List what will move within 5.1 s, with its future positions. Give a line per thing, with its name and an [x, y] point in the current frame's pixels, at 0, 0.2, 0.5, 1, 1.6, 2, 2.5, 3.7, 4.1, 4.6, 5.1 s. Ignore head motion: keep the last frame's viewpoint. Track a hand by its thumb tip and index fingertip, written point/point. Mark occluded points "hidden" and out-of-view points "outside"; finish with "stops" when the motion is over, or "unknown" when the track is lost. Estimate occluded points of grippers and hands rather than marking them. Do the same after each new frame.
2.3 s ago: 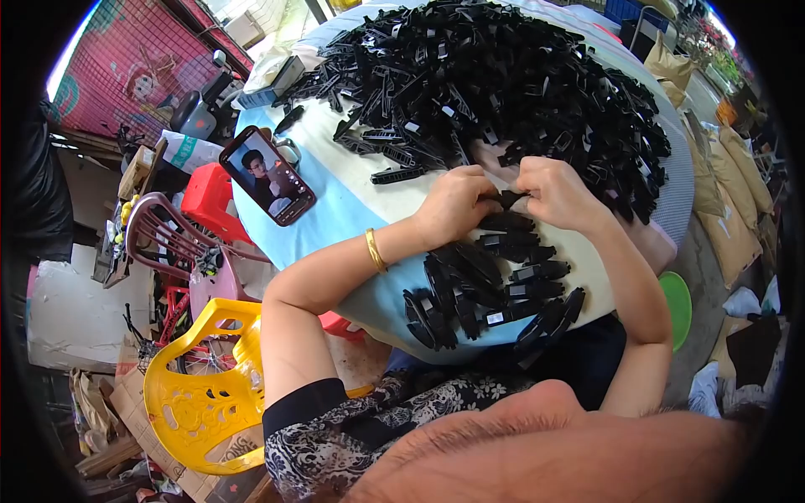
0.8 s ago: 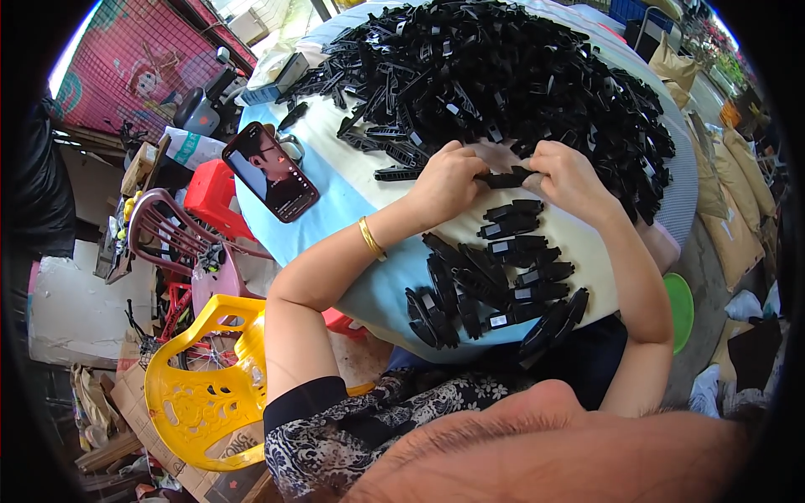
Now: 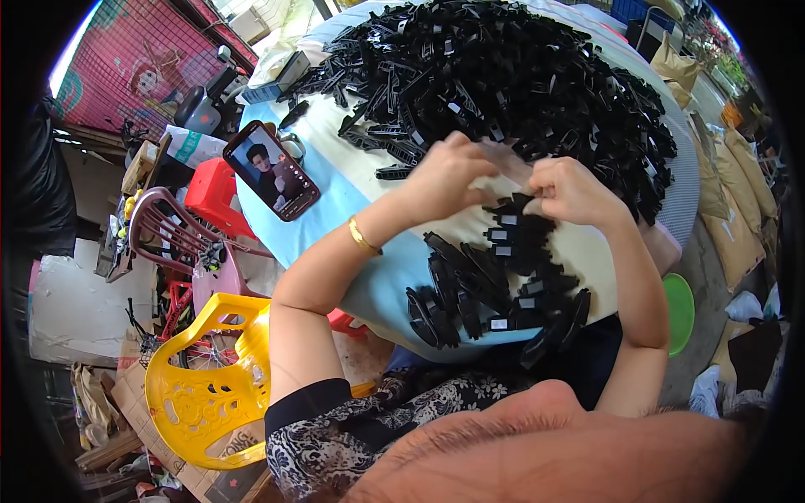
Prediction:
black plastic clip: hidden [438, 159] [496, 175] [498, 196] [501, 191] [512, 192] [512, 208] [528, 259] stops
black plastic clip: hidden hidden hidden hidden hidden hidden hidden [504, 181] [504, 188] [527, 243] [527, 243]
left hand: [476, 191]/[485, 171] [429, 159]/[445, 142] [478, 184]/[488, 168] [490, 206]/[503, 189] [489, 203]/[490, 183] [490, 199]/[490, 186] [484, 195]/[485, 176] [485, 192]/[486, 173] [490, 203]/[490, 184] [433, 173]/[426, 146] [481, 190]/[486, 173]
right hand: [532, 206]/[533, 192] [542, 174]/[535, 161] [542, 165]/[529, 142] [536, 174]/[525, 149] [531, 196]/[521, 177] [551, 194]/[544, 184] [530, 198]/[530, 187] [541, 183]/[529, 171] [524, 193]/[516, 180] [564, 177]/[557, 157] [564, 182]/[560, 172]

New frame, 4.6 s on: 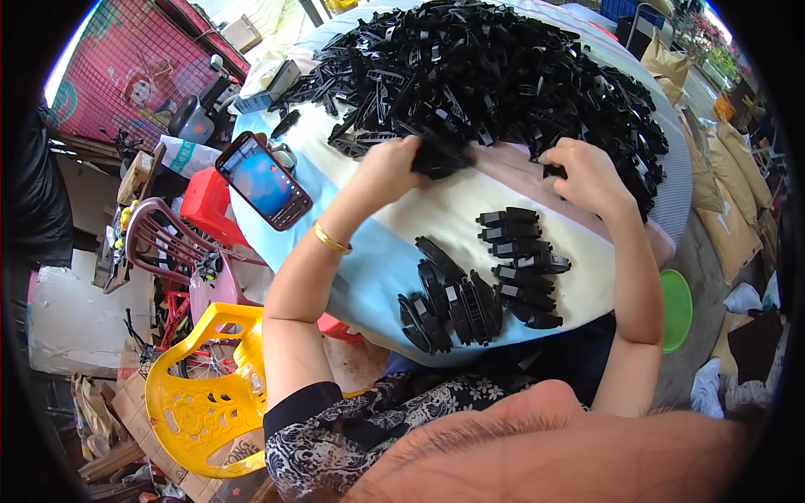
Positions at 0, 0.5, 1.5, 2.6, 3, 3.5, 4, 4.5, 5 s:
black plastic clip: hidden [495, 185] [478, 201] [496, 231] stops
black plastic clip: hidden hidden hidden [490, 185] [465, 189] [479, 192] [494, 199] [504, 216] [504, 216]
left hand: [423, 179]/[415, 152] [471, 194]/[475, 178] [461, 201]/[483, 187] [467, 193]/[473, 183] [468, 194]/[476, 173] [477, 201]/[480, 184] [475, 205]/[475, 193] [482, 173]/[496, 149] [475, 179]/[481, 158]
right hand: [554, 178]/[546, 159] [553, 183]/[549, 174] [521, 210]/[517, 192] [563, 186]/[565, 177] [523, 200]/[514, 189] [501, 193]/[499, 187] [521, 199]/[515, 190] [549, 159]/[544, 141] [535, 156]/[530, 150]

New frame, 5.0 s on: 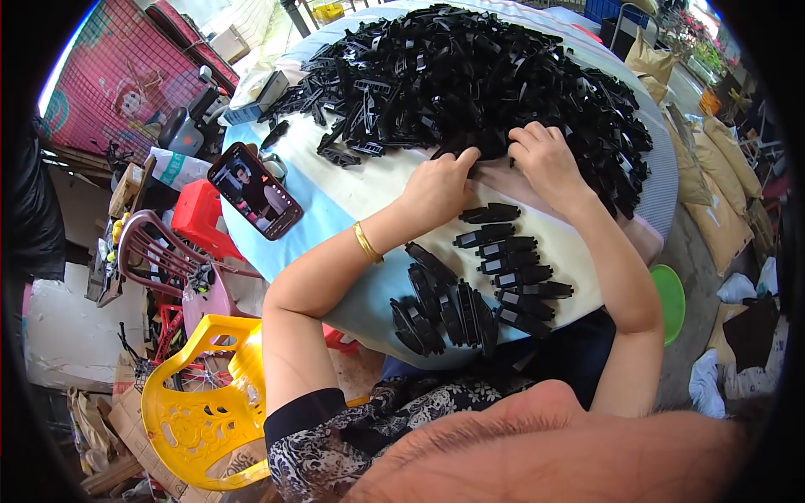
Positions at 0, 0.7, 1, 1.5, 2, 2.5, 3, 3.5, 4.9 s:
black plastic clip: [468, 170] [486, 189] [482, 187] [487, 191] [497, 210] stops
black plastic clip: hidden hidden hidden hidden hidden [485, 184] [489, 183] [489, 185] [492, 212]
left hand: [462, 184]/[468, 163] [473, 196]/[476, 182] [466, 195]/[466, 182] [477, 201]/[473, 188] [461, 164]/[467, 150] [479, 191]/[488, 177] [476, 194]/[480, 182] [476, 199]/[472, 185] [468, 191]/[467, 176]
right hand: [520, 159]/[516, 154] [528, 180]/[523, 172] [515, 190]/[506, 175] [512, 196]/[503, 185] [524, 155]/[518, 137] [517, 184]/[500, 163] [529, 183]/[519, 174] [512, 188]/[503, 179] [508, 186]/[506, 176]

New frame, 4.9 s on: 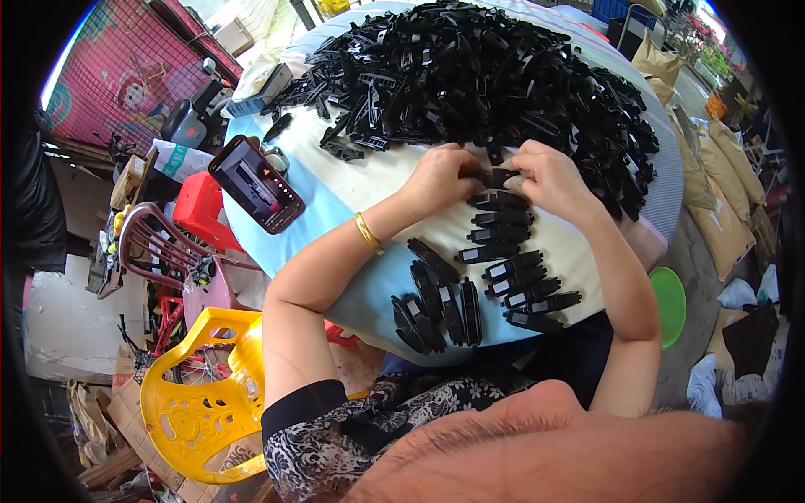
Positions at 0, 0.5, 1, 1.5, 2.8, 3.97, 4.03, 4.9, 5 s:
black plastic clip: [492, 177] [496, 188] [510, 211] stops
black plastic clip: hidden hidden hidden [499, 179] [509, 211] stops
black plastic clip: hidden hidden hidden hidden hidden [479, 176] [477, 179] [492, 190] [494, 190]
left hand: [473, 187]/[473, 173] [485, 200]/[481, 186] [412, 147]/[419, 139] [472, 185]/[479, 170] [470, 175]/[456, 154] [464, 175]/[481, 157] [456, 187]/[480, 167] [481, 199]/[476, 186] [483, 202]/[479, 189]
right hand: [514, 184]/[512, 174] [515, 195]/[516, 187] [498, 166]/[494, 153] [526, 168]/[511, 139] [537, 151]/[539, 144] [527, 191]/[514, 177] [530, 200]/[514, 187] [519, 189]/[506, 179] [515, 191]/[503, 181]

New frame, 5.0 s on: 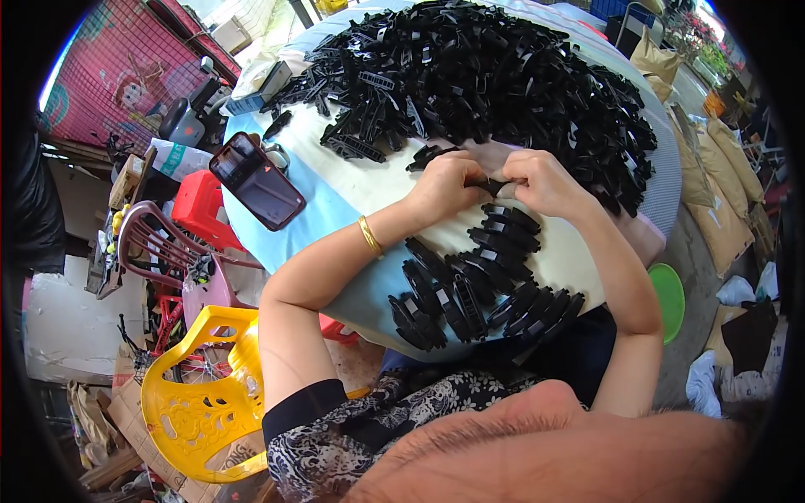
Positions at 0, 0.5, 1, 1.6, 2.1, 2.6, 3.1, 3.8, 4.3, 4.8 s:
black plastic clip: [511, 218] [511, 238] hidden hidden hidden hidden hidden hidden hidden hidden
black plastic clip: [492, 186] [490, 206] hidden hidden hidden hidden hidden hidden hidden hidden
bunch of black plastic clips: [483, 285] [491, 293] [551, 311] hidden hidden hidden hidden hidden hidden hidden
black plastic clip: hidden hidden hidden hidden hidden hidden hidden [526, 221] [519, 235] [528, 260]
small black plastic lever: hidden hidden hidden hidden hidden hidden hidden [573, 230] [575, 245] [568, 264]
left hand: [481, 198]/[476, 185] [446, 344]/[449, 252] [513, 369]/[562, 315] [541, 330]/[558, 319] [379, 95]/[360, 89] [455, 109]/[428, 93] [524, 121]/[514, 91] [532, 247]/[539, 204] [515, 242]/[528, 204] [513, 265]/[516, 249]
right hand: [512, 187]/[501, 177] [481, 228]/[474, 200] [555, 271]/[548, 246] [599, 339]/[581, 315] [593, 182]/[619, 139] [546, 152]/[562, 118] [554, 149]/[562, 133] [574, 246]/[571, 218] [591, 253]/[579, 233] [577, 276]/[577, 262]

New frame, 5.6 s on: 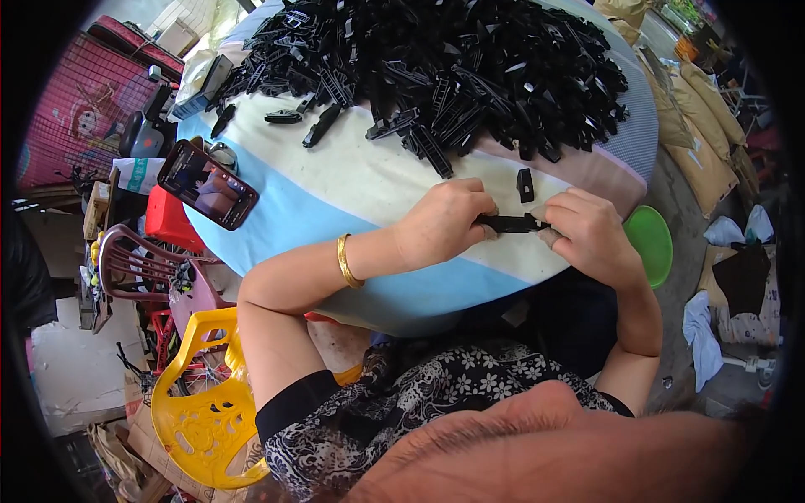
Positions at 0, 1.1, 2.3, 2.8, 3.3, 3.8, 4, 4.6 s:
black plastic clip: [506, 224] [509, 266] stops
black plastic clip: [434, 155] [481, 193] [503, 204] [508, 226] [500, 240] stops
black plastic clip: hidden hidden hidden hidden [478, 156] [492, 180] [492, 193] [496, 198]
small black plastic lever: [526, 185] [544, 188] [531, 200] hidden hidden hidden hidden hidden
small black plastic lever: hidden hidden hidden hidden hidden [533, 188] [518, 223] [526, 203]
left hand: [483, 232]/[487, 216] [467, 197]/[476, 183] [476, 210]/[478, 199] [485, 222]/[485, 201] [457, 168]/[466, 155] [479, 198]/[488, 163] [483, 212]/[495, 174] [475, 204]/[481, 186]
right hand: [549, 234]/[549, 222] [533, 190]/[530, 164] [547, 208]/[543, 195] [525, 232]/[531, 218] [555, 176]/[544, 161] [545, 202]/[541, 185] [534, 233]/[529, 214] [544, 210]/[539, 199]

